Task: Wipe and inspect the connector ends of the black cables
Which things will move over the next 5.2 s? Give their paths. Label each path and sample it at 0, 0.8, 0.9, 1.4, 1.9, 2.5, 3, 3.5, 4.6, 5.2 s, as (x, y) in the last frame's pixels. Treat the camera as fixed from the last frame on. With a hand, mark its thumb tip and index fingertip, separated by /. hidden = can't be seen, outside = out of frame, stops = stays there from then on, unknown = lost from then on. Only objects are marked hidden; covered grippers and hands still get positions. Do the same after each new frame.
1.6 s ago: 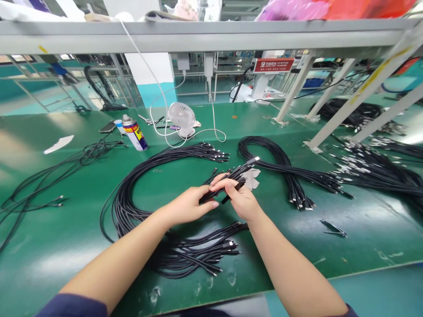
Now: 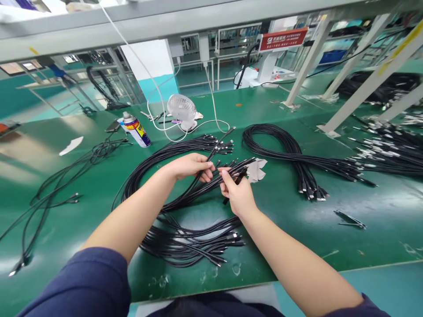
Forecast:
bunch of black cables: (206, 187) (234, 214) (227, 203) (204, 181) (211, 187) (217, 183) (202, 190) (214, 192) (214, 195) (211, 191)
thin black hand tool: (236, 183) (230, 182) (229, 182) (226, 181) (251, 175) (237, 177) (236, 183) (236, 182) (234, 180) (232, 177)
single black cable: (206, 162) (189, 170) (190, 170) (193, 173) stops
left hand: (218, 166)/(214, 172) (199, 164)/(198, 160) (199, 164)/(198, 159) (214, 183)/(206, 187) (216, 198)/(206, 201) (229, 182)/(226, 194) (215, 184)/(216, 194) (224, 194)/(225, 202) (231, 191)/(234, 198) (221, 183)/(225, 187)
right hand: (221, 169)/(219, 171) (201, 220)/(201, 226) (202, 209)/(204, 213) (211, 193)/(210, 184) (242, 158)/(241, 150) (218, 174)/(220, 170) (217, 170)/(217, 180) (219, 172)/(218, 166) (215, 179)/(210, 179) (230, 163)/(222, 164)

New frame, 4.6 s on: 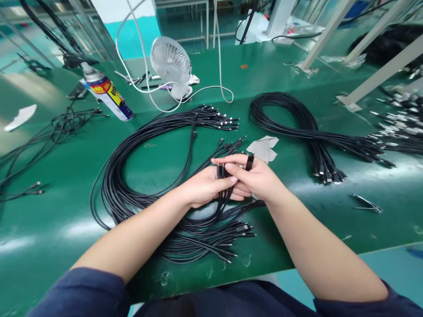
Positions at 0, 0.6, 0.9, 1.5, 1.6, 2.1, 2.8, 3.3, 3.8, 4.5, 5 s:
bunch of black cables: (222, 183) (217, 178) (217, 176) (216, 173) (214, 175) (214, 175) (215, 177) (215, 178) (214, 178) (212, 176) (211, 175)
thin black hand tool: (249, 165) (247, 161) (248, 158) (234, 162) (233, 162) hidden hidden hidden hidden (238, 162) (239, 161)
left hand: (248, 180)/(248, 187) (233, 168)/(235, 172) (231, 168)/(234, 172) (235, 169)/(227, 171) (234, 170)/(224, 170) (232, 172)/(222, 171) (230, 172)/(222, 170) (229, 173)/(222, 170) (230, 173)/(222, 171) (231, 169)/(224, 169) (228, 162)/(228, 166)
right hand: (223, 163)/(215, 162) (247, 141)/(231, 143) (240, 155)/(233, 156) (238, 164)/(231, 165) (237, 164)/(230, 164) (237, 165)/(229, 165) (235, 167)/(228, 168) (236, 167)/(227, 165) (238, 167)/(228, 163) (237, 162)/(227, 154) (236, 168)/(226, 158)

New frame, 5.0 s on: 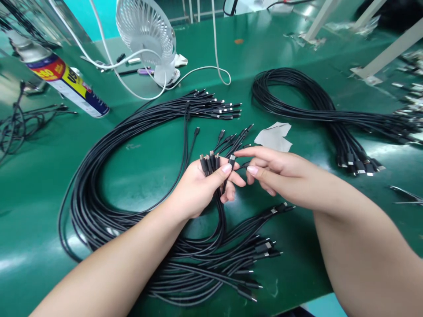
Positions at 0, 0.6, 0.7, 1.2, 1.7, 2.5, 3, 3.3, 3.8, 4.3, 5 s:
bunch of black cables: (217, 183) (222, 187) (222, 187) (221, 187) (226, 190) (223, 187) (218, 187) (218, 186) (222, 188) (230, 193) (228, 191)
thin black hand tool: (255, 161) (259, 162) (261, 159) (266, 159) (265, 161) (247, 166) (242, 166) (251, 162) (266, 155) (269, 165) (262, 164)
left hand: (241, 164)/(238, 168) (249, 172)/(247, 182) (247, 171)/(246, 176) (244, 166)/(246, 177) (252, 175)/(250, 191) (246, 169)/(251, 178) (251, 173)/(235, 181) (253, 177)/(238, 186) (242, 164)/(248, 173) (260, 186)/(253, 193) (248, 172)/(251, 185)
right hand: (249, 169)/(232, 155) (237, 165)/(238, 165) (237, 164)/(240, 168) (238, 157)/(255, 169) (236, 162)/(240, 170) (254, 167)/(242, 173) (253, 168)/(238, 168) (248, 168)/(237, 168) (249, 156)/(246, 161) (237, 165)/(241, 177) (240, 166)/(239, 173)

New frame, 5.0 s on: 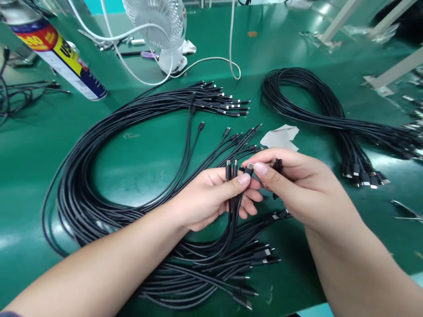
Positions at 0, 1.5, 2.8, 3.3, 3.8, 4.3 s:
thin black hand tool: (277, 169) hidden hidden hidden (274, 173) (288, 165)
left hand: (260, 176)/(258, 190) (260, 185)/(257, 186) (258, 179)/(252, 184) (255, 177)/(258, 184) (263, 183)/(252, 193) (265, 188)/(256, 193)
right hand: (251, 168)/(249, 176) (270, 175)/(252, 175) (271, 172)/(251, 165) (273, 172)/(253, 164) (252, 172)/(245, 176) (260, 157)/(265, 169)

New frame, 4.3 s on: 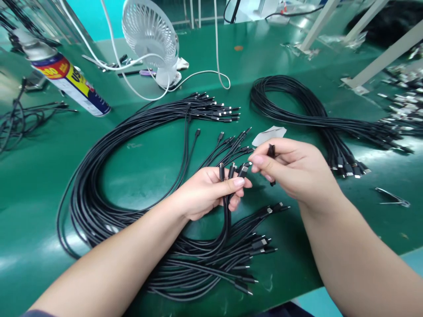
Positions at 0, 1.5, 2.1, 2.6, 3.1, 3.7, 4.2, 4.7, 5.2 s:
bunch of black cables: (227, 191) (224, 191) (223, 192) (224, 194) (222, 188) (216, 184) stops
thin black hand tool: (271, 160) (268, 164) (260, 169) (283, 152) (268, 161) (275, 167) (281, 172) stops
left hand: (252, 181)/(248, 188) (247, 179)/(249, 186) (256, 182)/(244, 194) (250, 184)/(251, 192) (252, 183)/(235, 184) (247, 175)/(225, 179) stops
right hand: (247, 156)/(253, 166) (249, 163)/(244, 168) (237, 170)/(244, 181) (257, 148)/(261, 154) (251, 161)/(246, 163) (252, 169)/(239, 166) (250, 167)/(239, 166) (248, 168)/(237, 164) (253, 168)/(237, 163)

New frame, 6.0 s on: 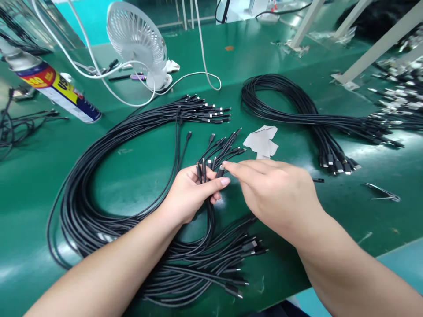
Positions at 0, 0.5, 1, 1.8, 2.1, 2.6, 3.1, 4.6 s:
bunch of black cables: (207, 188) (206, 189) (208, 190) (208, 191) (211, 191) (215, 191) (218, 191) (209, 192)
thin black hand tool: (274, 174) (272, 175) (241, 171) (255, 163) (247, 167) (256, 167) (250, 169) (266, 176)
left hand: (236, 182)/(215, 181) (235, 183)/(215, 180) (235, 185)/(217, 182) (238, 188)/(217, 182) (234, 178)/(226, 178) (236, 178)/(235, 188) (238, 182)/(236, 185) (236, 187)/(217, 182)
right hand: (242, 172)/(226, 165) (238, 172)/(226, 166) (224, 173)/(223, 174) (234, 161)/(232, 162) (227, 165)/(231, 177) (231, 163)/(225, 155) (226, 172)/(231, 180) (233, 175)/(226, 172)

